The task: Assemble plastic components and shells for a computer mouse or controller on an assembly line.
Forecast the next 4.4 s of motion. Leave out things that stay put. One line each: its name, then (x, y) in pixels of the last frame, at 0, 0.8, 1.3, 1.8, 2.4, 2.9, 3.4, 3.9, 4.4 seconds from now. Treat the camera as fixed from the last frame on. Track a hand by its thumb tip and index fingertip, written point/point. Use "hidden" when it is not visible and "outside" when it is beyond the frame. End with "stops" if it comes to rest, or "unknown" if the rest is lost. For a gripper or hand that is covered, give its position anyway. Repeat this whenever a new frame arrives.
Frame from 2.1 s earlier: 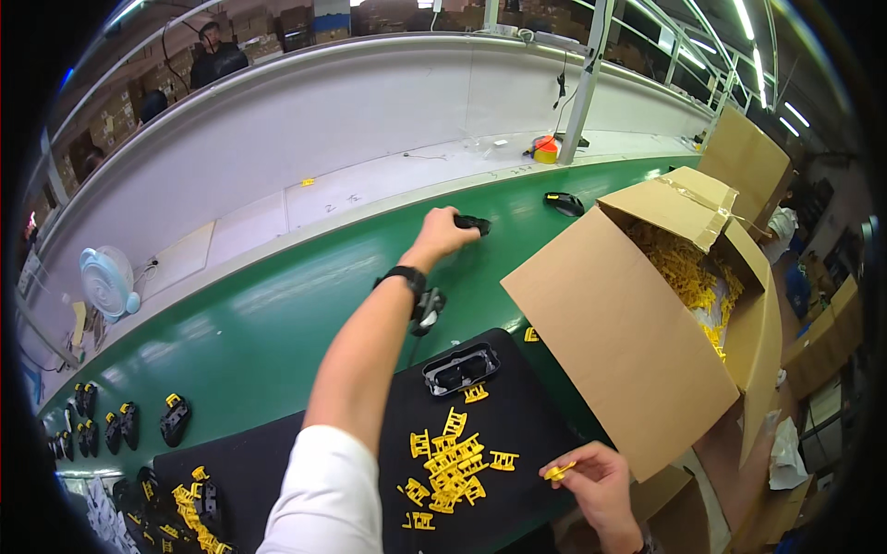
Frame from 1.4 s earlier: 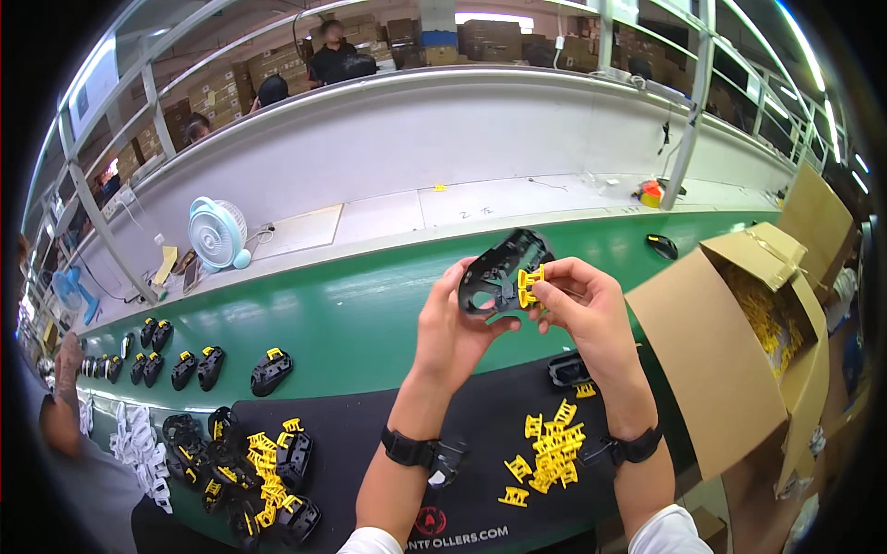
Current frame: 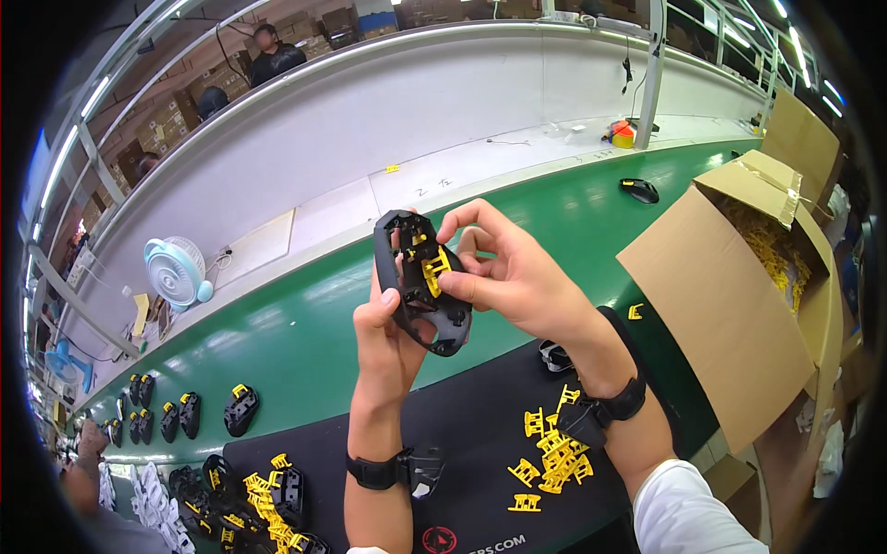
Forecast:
black mouse shell: (420, 281) (413, 288) (350, 294) (361, 324) (345, 333) stops
black mouse shell: (639, 190) (639, 190) (639, 190) (639, 190) (639, 190) (617, 193) (435, 129) hidden hidden
left hand: (375, 283)/(398, 228) (382, 246)/(434, 274) (392, 306)/(346, 285) (372, 342)/(335, 309) (549, 257)/(543, 223) (612, 206)/(609, 187) (449, 139)/(411, 139) unknown
right hand: (442, 279)/(439, 247) (431, 322)/(452, 289) (514, 335)/(487, 282) (653, 408)/(645, 415) (652, 457)/(648, 461) (651, 488)/(645, 488) (612, 447)/(613, 433) (638, 455)/(640, 428) (672, 524)/(662, 514)

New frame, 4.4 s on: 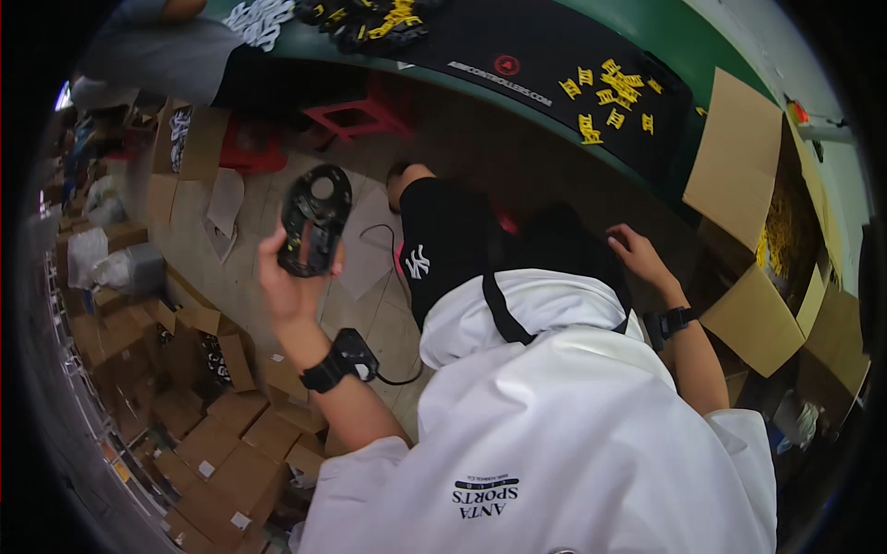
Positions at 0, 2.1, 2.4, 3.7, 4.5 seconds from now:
black mouse shell: (315, 220) hidden (405, 326) (348, 141) outside
yellow plastic clip: hidden (505, 178) (498, 176) hidden (605, 149)
left hand: (270, 228)/(314, 203) (405, 225)/(391, 210) (395, 321)/(391, 313) (289, 130)/(383, 131) outside
right hand: (610, 238)/(610, 229) (497, 182)/(504, 181) (495, 180)/(503, 184) (595, 235)/(580, 237) (604, 151)/(613, 143)

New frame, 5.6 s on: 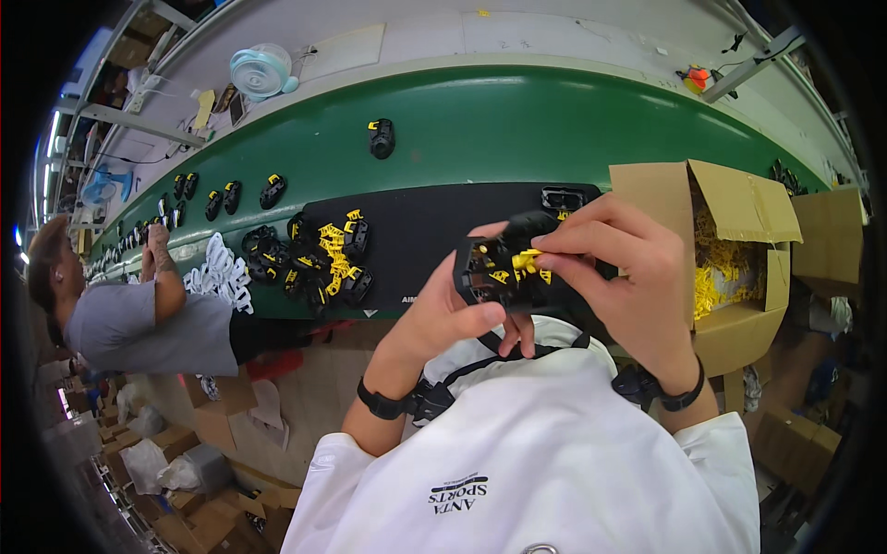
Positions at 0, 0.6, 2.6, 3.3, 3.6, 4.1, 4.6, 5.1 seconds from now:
black mouse shell: (506, 270) (526, 282) (438, 132) (422, 133) stops
pink plastic stool: (485, 372) (485, 372) (485, 372) (485, 372) (422, 399) (317, 348) stops
black mouse shell: (356, 237) (356, 237) (356, 237) (356, 237) (356, 237) (352, 238) (361, 240) (405, 238)
left hand: (495, 308)/(519, 226) (481, 256)/(528, 236) (461, 136)/(430, 121) (466, 427)/(470, 426) (428, 425)/(432, 427) (331, 374)/(337, 374) (316, 348)/(321, 346) (366, 320)/(364, 290)
right hand: (551, 257)/(552, 241) (545, 270)/(547, 255) (653, 383)/(653, 374) (540, 273)/(551, 289) (445, 264)/(454, 269) (369, 235)/(402, 213) (373, 238)/(396, 204) (415, 231)/(434, 216)

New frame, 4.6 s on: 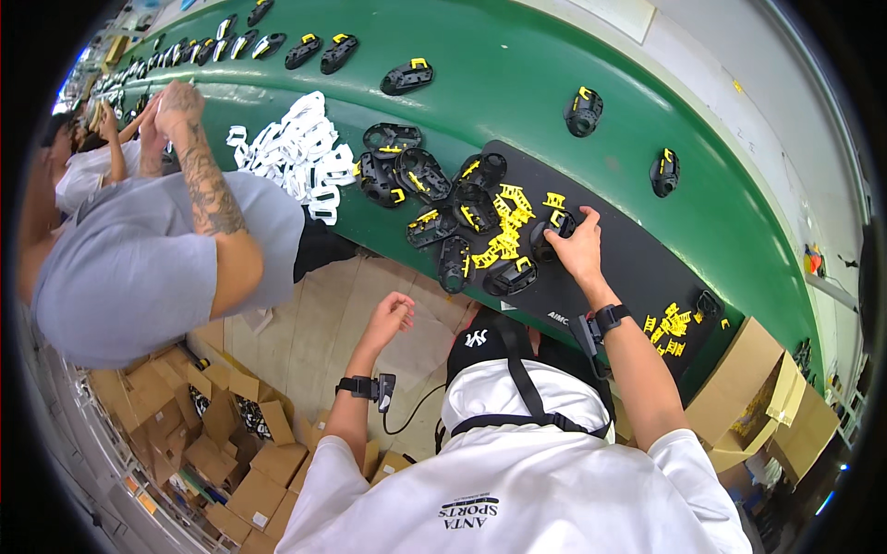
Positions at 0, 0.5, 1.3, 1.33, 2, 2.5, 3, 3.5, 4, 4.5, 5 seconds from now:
black mouse shell: (552, 235) (593, 262) (596, 232) stops
black mouse shell: (510, 277) (512, 276) (543, 269) stops
white mouse cover: hidden hidden hidden hidden hidden (325, 210) (338, 214) (515, 310) (598, 367) (633, 410) (620, 400)
left hand: (405, 304)/(411, 303) (500, 315)/(511, 280) (490, 295)/(485, 262) (486, 295)/(479, 260) (473, 278)/(479, 265) (347, 212)/(325, 212) (352, 222)/(344, 223) (490, 303)/(490, 291) (589, 346)/(590, 333) (638, 387)/(640, 373) (617, 398)/(620, 387)
right hand: (550, 230)/(588, 209) (597, 255)/(611, 244) (539, 262)/(547, 225) (532, 260)/(539, 217) (533, 242)/(534, 209) (548, 247)/(546, 234) (572, 255)/(567, 243) (545, 313)/(541, 280) (601, 369)/(619, 348) (647, 392)/(663, 392) (633, 395)/(646, 402)

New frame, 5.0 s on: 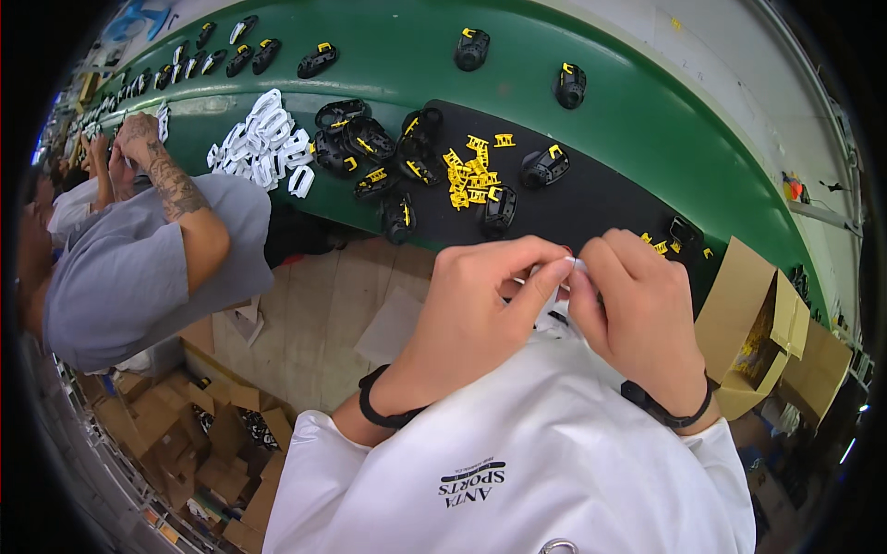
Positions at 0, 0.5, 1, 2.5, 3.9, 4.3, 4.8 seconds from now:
white mouse cover: (565, 277) (536, 322) (517, 215) (588, 157) (699, 203) (691, 205) (647, 195)
black mouse shell: (420, 163) (420, 163) hidden (407, 134) (641, 213) (637, 210) (610, 195)
left hand: (558, 271)/(562, 263) (541, 311)/(548, 305) (466, 147)/(471, 138) (379, 120)/(395, 105) (669, 251)/(638, 117) (656, 234)/(648, 120) (617, 174)/(632, 113)
right hand: (582, 272)/(597, 274) (548, 332)/(554, 329) (531, 208)/(519, 200) (567, 160)/(573, 130) (676, 233)/(708, 172) (661, 228)/(710, 170) (682, 211)/(681, 154)

